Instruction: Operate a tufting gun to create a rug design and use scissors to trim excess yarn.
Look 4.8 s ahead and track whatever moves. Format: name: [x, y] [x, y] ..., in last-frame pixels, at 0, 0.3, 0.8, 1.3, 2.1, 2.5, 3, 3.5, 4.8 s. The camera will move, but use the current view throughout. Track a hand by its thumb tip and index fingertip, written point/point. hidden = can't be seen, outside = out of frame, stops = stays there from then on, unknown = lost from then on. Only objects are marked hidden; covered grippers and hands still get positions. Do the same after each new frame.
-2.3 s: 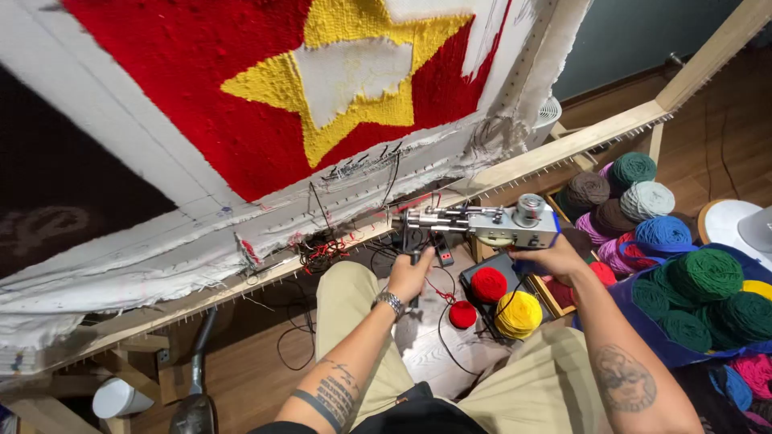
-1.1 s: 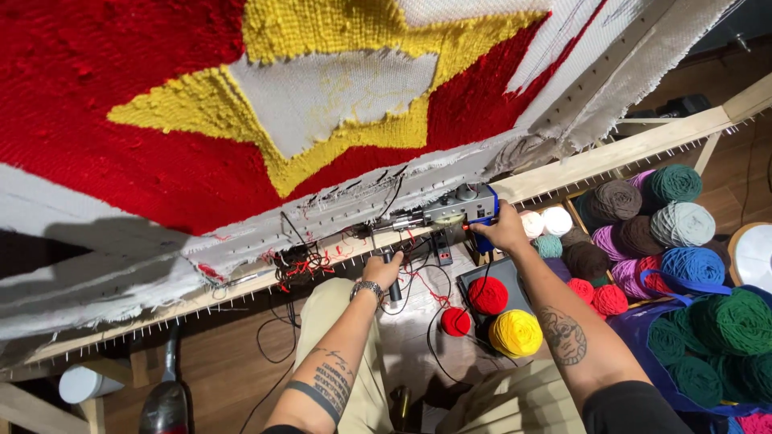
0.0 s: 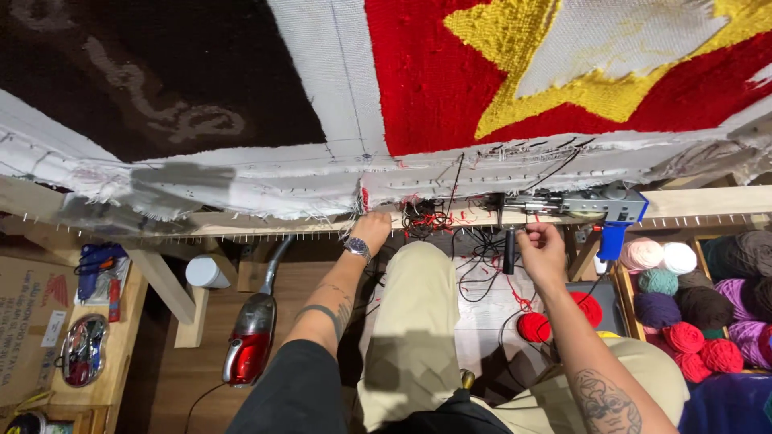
small metal scissors: [389, 216] [399, 213] [432, 228] [518, 197] outside outside outside outside outside
left hand: [383, 219]/[382, 221] [388, 223]/[392, 216] [420, 205]/[428, 197] [476, 188]/[483, 176] outside outside outside outside outside
right hand: [519, 233]/[527, 229] [473, 238]/[477, 232] [459, 245]/[436, 238] [515, 235]/[527, 200] outside outside outside outside outside

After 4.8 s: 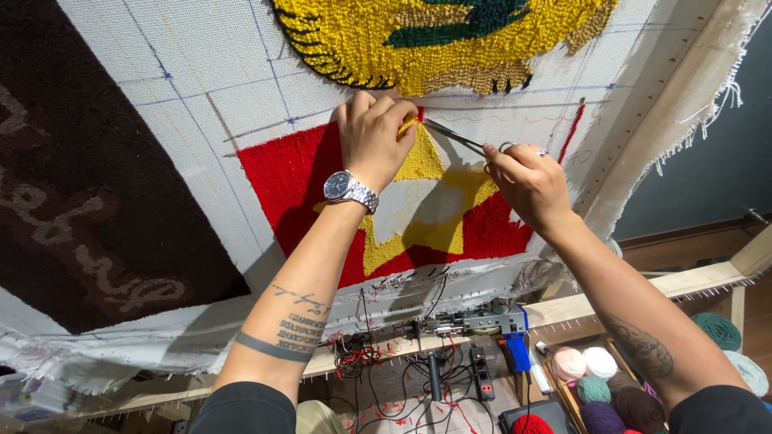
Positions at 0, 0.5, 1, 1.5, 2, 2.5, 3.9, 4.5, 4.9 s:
left hand: [410, 130]/[412, 115] [415, 125]/[410, 125] [415, 136]/[410, 133] [419, 127]/[412, 121] [412, 123]/[409, 122] [398, 125]/[406, 101] [403, 118]/[409, 98] [402, 119]/[408, 99] [414, 118]/[411, 105]
right hand: [496, 158]/[487, 152] [496, 158]/[489, 155] [494, 158]/[485, 154] [497, 160]/[490, 156] [485, 152]/[481, 155] [489, 160]/[482, 155] [482, 161]/[473, 154] [480, 162]/[469, 154] [483, 170]/[479, 154]

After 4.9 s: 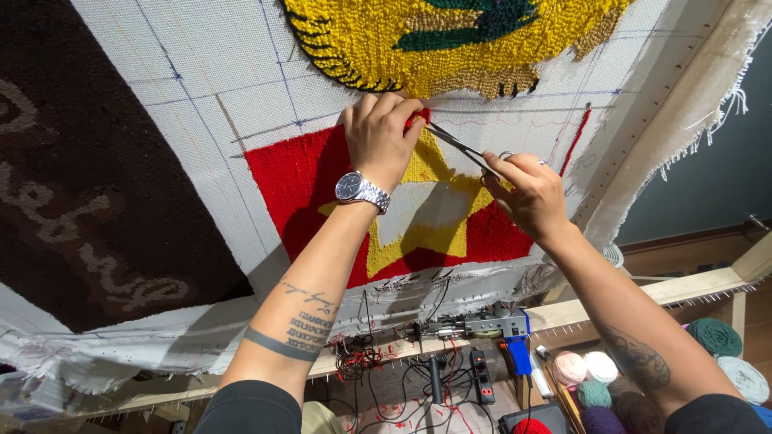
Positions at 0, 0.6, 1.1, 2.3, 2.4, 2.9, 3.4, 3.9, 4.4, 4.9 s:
small metal scissors: [464, 148] [461, 151] [445, 143] [435, 140] [436, 140] [449, 154] [438, 167] [433, 166] [438, 175] [404, 216]
left hand: [421, 120]/[417, 107] [387, 116]/[400, 99] [387, 123]/[399, 104] [389, 127]/[401, 104] [390, 127]/[402, 104] [388, 118]/[389, 117] [368, 142]/[383, 125] [366, 141]/[382, 123] [372, 148]/[387, 124] [414, 217]/[415, 221]
right hand: [488, 173]/[485, 157] [485, 175]/[480, 158] [469, 166]/[463, 149] [459, 165]/[453, 146] [459, 164]/[452, 149] [469, 180]/[466, 160] [462, 183]/[454, 171] [458, 184]/[450, 169] [451, 203]/[450, 195] [412, 249]/[412, 234]

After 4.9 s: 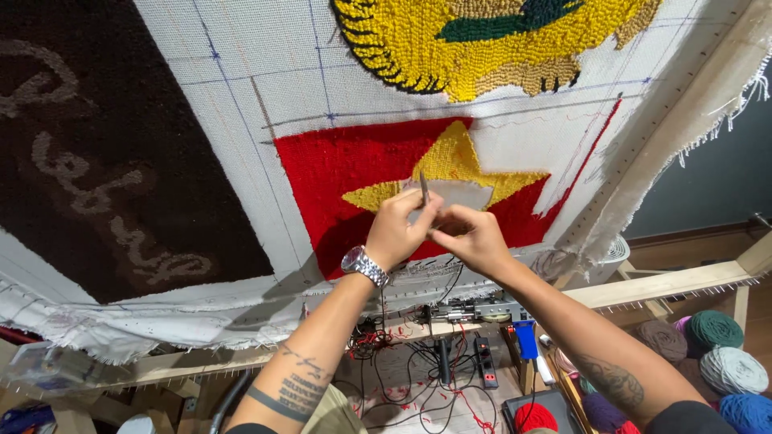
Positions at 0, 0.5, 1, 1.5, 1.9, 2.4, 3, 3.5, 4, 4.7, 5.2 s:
small metal scissors: [427, 203] [455, 203] [464, 153] [459, 151] [469, 153] [461, 156] stops
left hand: [438, 204]/[438, 209] [431, 199]/[431, 199] [407, 132]/[418, 99] [407, 132]/[417, 95] [409, 131]/[417, 94] [411, 130]/[417, 91] [414, 137]/[414, 89] [411, 140]/[412, 88] [408, 143]/[414, 91] stops
right hand: [432, 236]/[432, 222] [454, 191]/[439, 177] [440, 142]/[435, 131] [429, 138]/[427, 127] [439, 137]/[432, 128] [431, 142]/[427, 134] [428, 142]/[424, 134] [429, 143]/[426, 134] [422, 141]/[417, 133] [428, 135]/[422, 127] [427, 137]/[422, 131]

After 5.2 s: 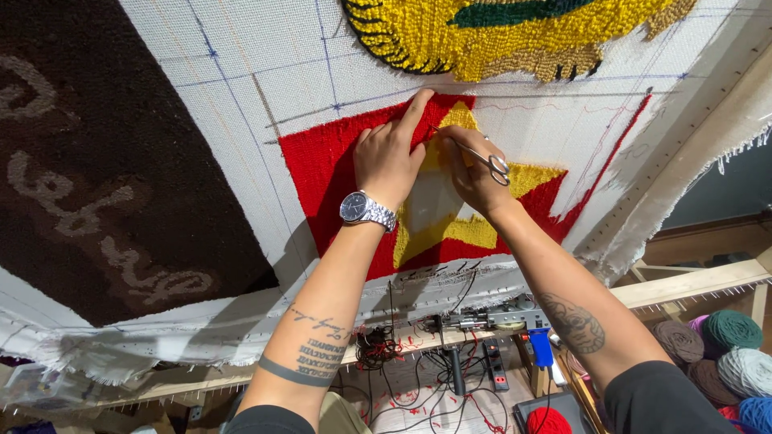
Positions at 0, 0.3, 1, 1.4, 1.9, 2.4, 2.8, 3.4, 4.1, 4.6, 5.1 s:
small metal scissors: [475, 156] [481, 157] [473, 154] [491, 144] [500, 207] [420, 276] [390, 270] [416, 266] [380, 215] stops
left hand: [418, 146]/[426, 89] [419, 146]/[425, 89] [417, 148]/[427, 90] [420, 153]/[430, 91] [439, 214]/[426, 163] [407, 260]/[387, 238] [383, 269]/[382, 259] [353, 255]/[348, 249] [336, 218]/[336, 217] stops
right hand: [443, 137]/[437, 131] [449, 139]/[441, 131] [440, 138]/[436, 129] [448, 131]/[441, 123] [482, 190]/[464, 190] [434, 259]/[426, 246] [408, 289]/[397, 268] [438, 285]/[428, 267] [410, 222]/[398, 216] stops

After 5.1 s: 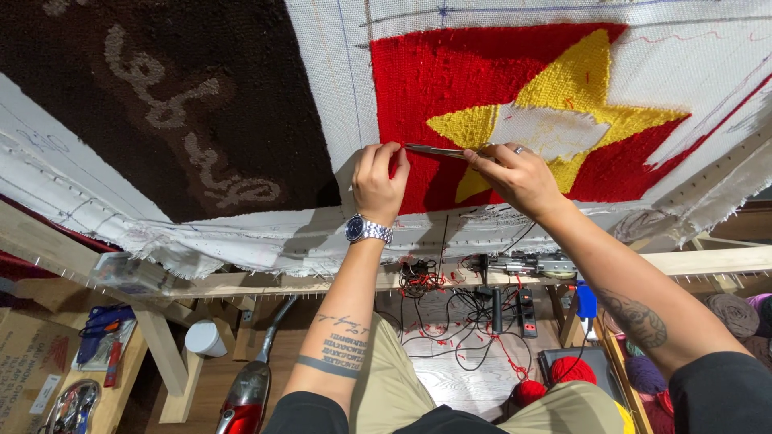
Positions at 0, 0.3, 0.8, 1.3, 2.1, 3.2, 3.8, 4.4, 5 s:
small metal scissors: [448, 152] [448, 149] [445, 153] [448, 156] [451, 157] [477, 162] [480, 152] [488, 161] [491, 143]
left hand: [401, 151]/[400, 148] [400, 147]/[401, 146] [399, 153]/[398, 153] [399, 150]/[400, 149] [398, 154]/[396, 146] [422, 155]/[421, 148] [423, 169]/[414, 171] [435, 157]/[428, 146] [436, 137]/[429, 130]
right hand: [482, 163]/[469, 154] [481, 163]/[469, 151] [478, 167]/[462, 157] [480, 170]/[468, 159] [481, 171]/[472, 160] [504, 175]/[495, 164] [510, 166]/[499, 156] [518, 169]/[513, 161] [519, 154]/[511, 148]

